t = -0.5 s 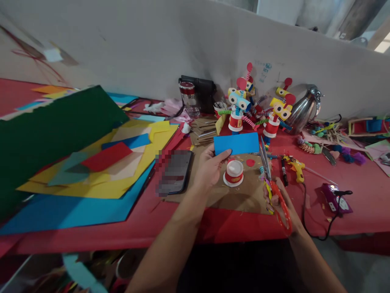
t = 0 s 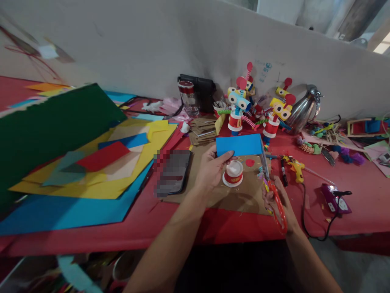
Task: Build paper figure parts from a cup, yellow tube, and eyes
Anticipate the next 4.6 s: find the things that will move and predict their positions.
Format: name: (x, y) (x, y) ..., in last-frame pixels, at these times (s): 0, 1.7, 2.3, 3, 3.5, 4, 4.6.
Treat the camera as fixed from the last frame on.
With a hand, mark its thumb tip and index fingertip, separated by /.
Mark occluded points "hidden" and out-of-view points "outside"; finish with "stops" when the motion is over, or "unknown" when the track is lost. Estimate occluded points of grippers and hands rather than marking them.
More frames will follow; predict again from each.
small blue paper rectangle: (239, 146) (241, 149) (248, 168) (243, 169) (259, 202) (252, 199) (230, 187)
red and yellow scissors: hidden hidden (288, 177) (288, 216) (304, 195) (302, 197) (283, 234)
left hand: (236, 152)/(227, 149) (240, 155)/(232, 152) (248, 166)/(238, 163) (253, 185)/(243, 174) (248, 214)/(253, 196) (226, 199)/(232, 181) (246, 202)/(237, 190)

